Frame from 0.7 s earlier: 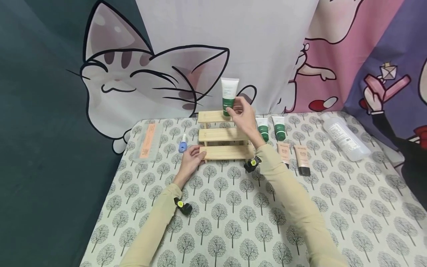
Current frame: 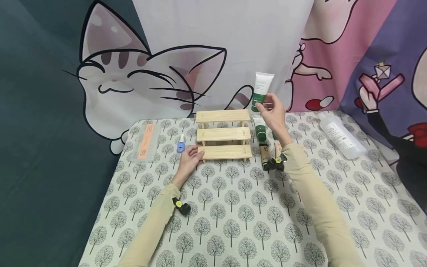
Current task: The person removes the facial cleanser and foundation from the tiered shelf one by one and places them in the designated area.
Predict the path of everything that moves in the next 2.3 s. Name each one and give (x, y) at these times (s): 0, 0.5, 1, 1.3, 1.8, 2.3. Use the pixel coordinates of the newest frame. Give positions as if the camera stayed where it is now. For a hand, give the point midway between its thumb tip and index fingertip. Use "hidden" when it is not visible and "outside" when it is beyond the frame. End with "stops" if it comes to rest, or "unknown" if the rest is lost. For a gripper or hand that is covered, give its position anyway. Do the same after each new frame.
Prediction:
white and green facial cleanser tube: (261, 91) (280, 90) (290, 97) (294, 103) (296, 115) (293, 125)
right hand: (260, 99) (278, 99) (289, 106) (294, 111) (298, 122) (297, 130)

